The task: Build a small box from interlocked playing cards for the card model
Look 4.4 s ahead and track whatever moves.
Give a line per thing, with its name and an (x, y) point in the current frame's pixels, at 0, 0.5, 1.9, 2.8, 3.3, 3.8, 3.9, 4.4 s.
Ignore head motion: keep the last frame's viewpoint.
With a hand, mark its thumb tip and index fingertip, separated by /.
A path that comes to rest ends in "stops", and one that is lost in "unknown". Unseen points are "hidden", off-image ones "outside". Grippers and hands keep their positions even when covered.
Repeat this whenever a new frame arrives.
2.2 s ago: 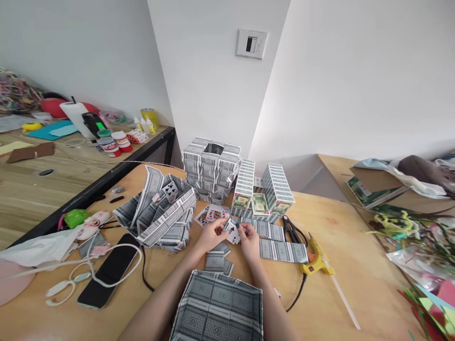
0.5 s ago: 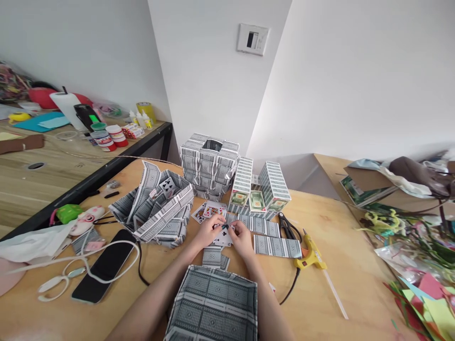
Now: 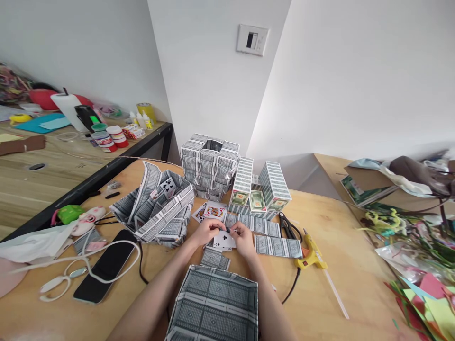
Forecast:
clubs playing card: (225, 238) (225, 230) (238, 226) (238, 224) (241, 227) (242, 223) (242, 225) (236, 228)
clubs playing card: (223, 242) (223, 234) (220, 223) (223, 227) (226, 226) (227, 226) (226, 224) (231, 229)
left hand: (218, 232)/(225, 233) (218, 224)/(225, 220) (216, 219)/(215, 216) (222, 230)/(228, 216) (227, 231)/(233, 221) (227, 237)/(228, 214) (227, 235)/(226, 213) (229, 241)/(236, 222)
right hand: (230, 230)/(232, 234) (232, 227)/(232, 226) (240, 234)/(244, 230) (236, 230)/(234, 218) (235, 232)/(233, 225) (243, 226)/(239, 220) (249, 224)/(242, 217) (242, 221)/(239, 217)

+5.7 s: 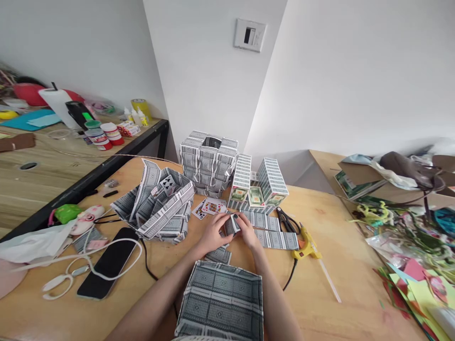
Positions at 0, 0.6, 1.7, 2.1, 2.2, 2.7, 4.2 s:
left hand: (230, 234)/(233, 216) (228, 233)/(232, 214) (229, 221)/(230, 211) (230, 220)/(233, 216) (229, 220)/(233, 215) (229, 219)/(232, 215) (226, 230)/(225, 213)
right hand: (237, 218)/(233, 217) (234, 220)/(234, 216) (231, 227)/(234, 216) (227, 231)/(232, 214) (227, 231)/(232, 214) (226, 231)/(233, 213) (237, 225)/(232, 219)

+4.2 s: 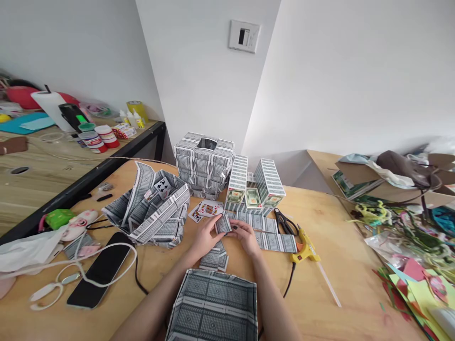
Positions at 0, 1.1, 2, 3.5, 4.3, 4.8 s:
clubs playing card: (224, 224) (225, 227) (225, 228) (221, 250) stops
clubs playing card: (223, 224) (225, 227) (224, 228) (221, 250) stops
court playing card: (210, 208) (210, 208) (210, 208) (210, 208) (212, 212) (223, 225)
left hand: (222, 234)/(222, 216) (221, 235)/(225, 218) (223, 236)/(227, 220) (220, 221)/(217, 226) (212, 218)/(216, 211) (218, 226)/(224, 223)

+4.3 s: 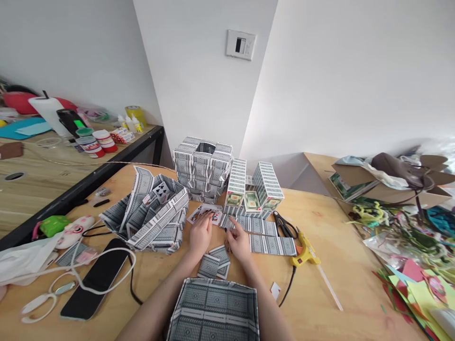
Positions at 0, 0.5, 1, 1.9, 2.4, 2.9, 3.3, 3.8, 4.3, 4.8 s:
court playing card: (212, 216) (223, 229) (226, 226) (228, 225) (229, 226) (226, 229) stops
court playing card: hidden (210, 215) (212, 215) (208, 215) (220, 223) (223, 227) stops
left hand: (212, 222)/(215, 215) (217, 230)/(223, 227) (214, 223)/(214, 213) (213, 221)/(215, 218) (224, 233)/(230, 227) (214, 224)/(216, 218) (215, 226)/(214, 226) (217, 225)/(215, 230) stops
right hand: (228, 231)/(229, 219) (227, 233)/(226, 227) (236, 226)/(236, 225) (241, 225)/(239, 222) (236, 226)/(235, 223) (236, 227)/(237, 222) (232, 227)/(232, 226) stops

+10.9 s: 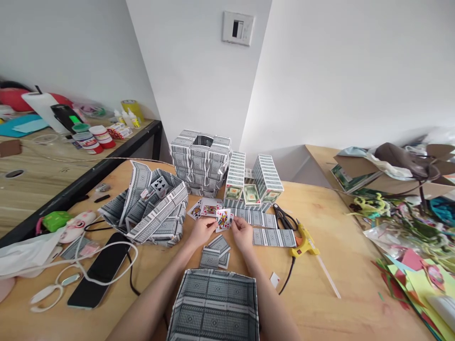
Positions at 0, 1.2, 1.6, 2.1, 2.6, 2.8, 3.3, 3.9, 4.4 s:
left hand: (218, 224)/(214, 233) (220, 228)/(221, 233) (216, 224)/(216, 230) (220, 229)/(219, 236) (216, 224)/(215, 230) (217, 225)/(215, 232) (226, 222)/(222, 217) (222, 216)/(224, 213) (218, 220)/(221, 208)

